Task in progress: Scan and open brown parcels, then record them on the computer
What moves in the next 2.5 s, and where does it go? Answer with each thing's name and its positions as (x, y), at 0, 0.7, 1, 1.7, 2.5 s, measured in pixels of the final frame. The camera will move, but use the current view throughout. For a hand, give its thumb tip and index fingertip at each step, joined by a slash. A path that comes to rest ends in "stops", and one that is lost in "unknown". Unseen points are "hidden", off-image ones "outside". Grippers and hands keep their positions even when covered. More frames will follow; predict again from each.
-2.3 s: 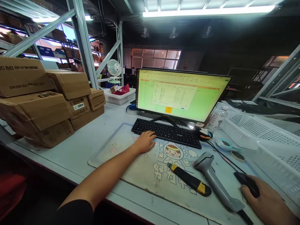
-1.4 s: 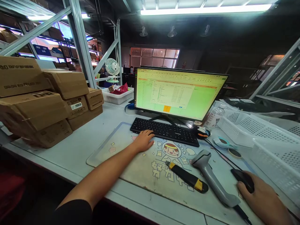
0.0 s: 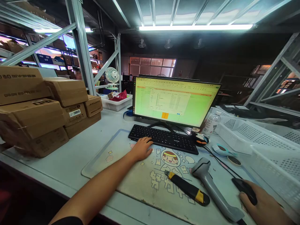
left hand: (151, 149)/(153, 143) (151, 149)/(153, 143) (151, 149)/(153, 143) (152, 149)/(153, 143) (157, 151)/(160, 145)

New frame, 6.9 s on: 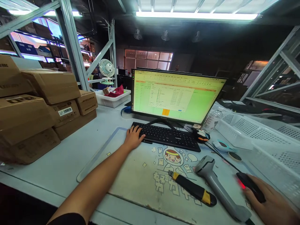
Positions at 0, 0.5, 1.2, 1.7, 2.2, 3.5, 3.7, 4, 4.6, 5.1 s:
right hand: (245, 186)/(243, 176) (239, 185)/(236, 175) (240, 185)/(238, 175) (242, 185)/(239, 176) (242, 186)/(239, 176) (242, 187)/(244, 179) (241, 186)/(244, 179) (241, 186)/(242, 177) (241, 187)/(243, 179) (241, 186)/(241, 177)

